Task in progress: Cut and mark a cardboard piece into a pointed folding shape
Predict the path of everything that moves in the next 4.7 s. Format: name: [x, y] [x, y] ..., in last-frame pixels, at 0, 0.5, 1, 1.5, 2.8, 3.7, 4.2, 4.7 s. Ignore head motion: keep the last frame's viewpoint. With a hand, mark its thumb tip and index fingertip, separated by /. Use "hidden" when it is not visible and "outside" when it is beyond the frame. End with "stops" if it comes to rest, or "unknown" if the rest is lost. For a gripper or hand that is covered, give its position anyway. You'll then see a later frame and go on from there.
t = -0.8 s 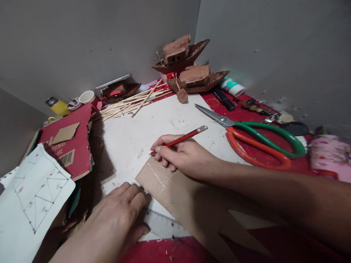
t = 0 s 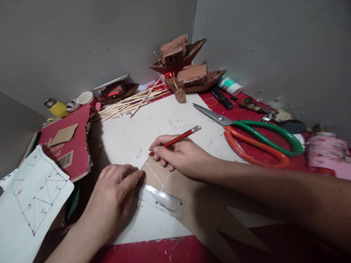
clear plastic ruler: [149, 196] [144, 191] [144, 190] [145, 189] [146, 190] [146, 191] [153, 194] [160, 197]
left hand: [130, 184]/[145, 173] [165, 251]/[156, 200] [168, 257]/[155, 199] [156, 224]/[156, 196] [151, 218]/[158, 195] [151, 217]/[159, 198] unknown

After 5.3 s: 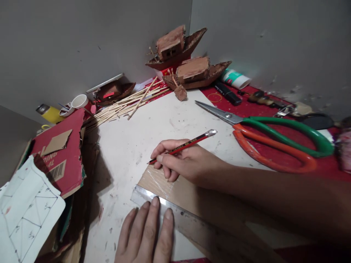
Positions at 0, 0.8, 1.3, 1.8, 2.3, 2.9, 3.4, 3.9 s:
red and black pencil: [182, 148] [181, 149] [182, 148] [176, 170] [174, 157] [167, 176] [166, 176] hidden
clear plastic ruler: [184, 221] [187, 218] [188, 216] [181, 214] [187, 217] [180, 214] [180, 216] [179, 217]
left hand: [161, 236]/[169, 213] [155, 232]/[164, 208] [166, 244]/[163, 206] [162, 239]/[165, 206] [166, 245]/[164, 206] [171, 247]/[166, 207] [177, 259]/[165, 207] outside/[165, 207]
right hand: [157, 160]/[154, 162] [157, 160]/[154, 162] [157, 161]/[154, 162] [152, 184]/[145, 189] [151, 176]/[149, 176] [149, 187]/[141, 192] [150, 186]/[141, 193] unknown

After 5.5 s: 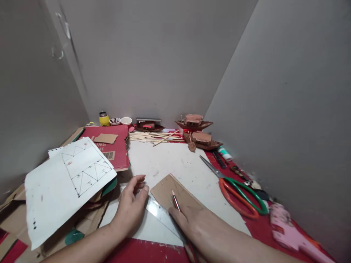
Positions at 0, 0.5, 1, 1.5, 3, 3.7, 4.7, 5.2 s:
red and black pencil: [177, 205] [198, 193] [203, 208] [203, 196] hidden hidden [180, 225] hidden
clear plastic ruler: [166, 217] [185, 175] [204, 196] [209, 210] stops
brown cardboard piece with three points: [184, 207] [186, 216] [186, 219] [171, 224] outside [172, 194] [133, 160] [149, 162]
scissors with orange and green handles: [230, 187] [230, 187] [230, 187] [230, 187] [219, 206] [289, 232] [210, 252] [210, 250]
left hand: [147, 185]/[145, 178] [139, 180]/[136, 174] [151, 186]/[152, 183] [158, 189]/[157, 182] [204, 225]/[188, 193] outside/[207, 245] [168, 203]/[166, 197] [181, 208]/[174, 204]
right hand: [195, 242]/[168, 213] [188, 193]/[190, 180] [189, 219]/[189, 189] [189, 200]/[187, 187] [200, 231]/[204, 205] [228, 225]/[236, 225] outside/[188, 258] unknown

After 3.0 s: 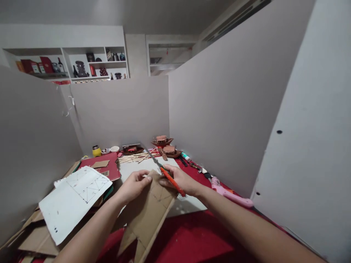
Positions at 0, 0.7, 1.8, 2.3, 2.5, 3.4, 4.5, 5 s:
brown cardboard piece with three points: [147, 213] [142, 169] [124, 159] [131, 160] stops
scissors with orange and green handles: [165, 172] [185, 171] [167, 197] [169, 199] [170, 200] stops
left hand: [154, 174]/[152, 172] [162, 184]/[161, 189] [140, 171]/[141, 174] [146, 173]/[146, 177] [147, 173]/[146, 177] [147, 173]/[144, 177] [143, 171]/[148, 178] [145, 171]/[149, 181]
right hand: [157, 183]/[161, 175] [166, 175]/[172, 178] [164, 203]/[161, 209] unknown

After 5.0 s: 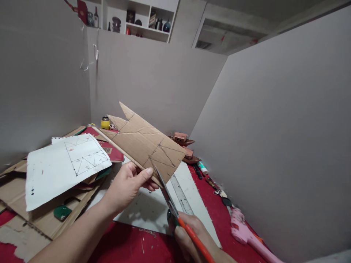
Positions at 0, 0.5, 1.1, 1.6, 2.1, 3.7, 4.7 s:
brown cardboard piece with three points: [144, 145] [148, 147] [147, 147] [148, 149] [148, 149] [127, 137] [139, 140]
scissors with orange and green handles: [179, 219] [179, 217] [180, 218] [178, 219] [179, 219] [188, 215] [187, 217]
left hand: [159, 168]/[159, 183] [161, 171]/[160, 187] [161, 169]/[160, 183] [159, 169]/[160, 182] [159, 167]/[159, 182] [135, 149]/[139, 149] [155, 169]/[154, 173]
right hand: [175, 226]/[177, 240] [176, 226]/[173, 234] [178, 227]/[181, 240] [175, 224]/[176, 239] [175, 225]/[179, 239] [184, 223]/[187, 234] [189, 228]/[186, 241]

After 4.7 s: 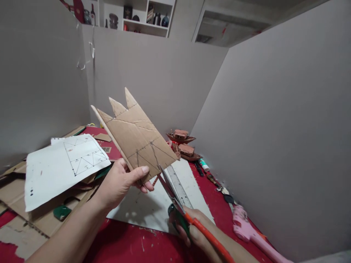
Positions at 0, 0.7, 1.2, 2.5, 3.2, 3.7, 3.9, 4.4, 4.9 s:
brown cardboard piece with three points: [136, 139] [144, 142] [145, 143] [146, 141] [149, 145] [148, 143] [146, 142] [151, 149] [151, 147]
left hand: [153, 168]/[153, 171] [157, 174]/[154, 181] [156, 174]/[155, 181] [156, 175]/[155, 181] [160, 183]/[158, 185] [161, 178]/[157, 184] [156, 170]/[152, 186] [163, 176]/[161, 190] [159, 176]/[154, 190]
right hand: [188, 227]/[186, 239] [184, 226]/[185, 237] [186, 226]/[189, 243] [182, 224]/[194, 236] [181, 224]/[190, 238] [182, 228]/[191, 237] [182, 226]/[190, 237] [183, 225]/[190, 237] [185, 229]/[192, 239]

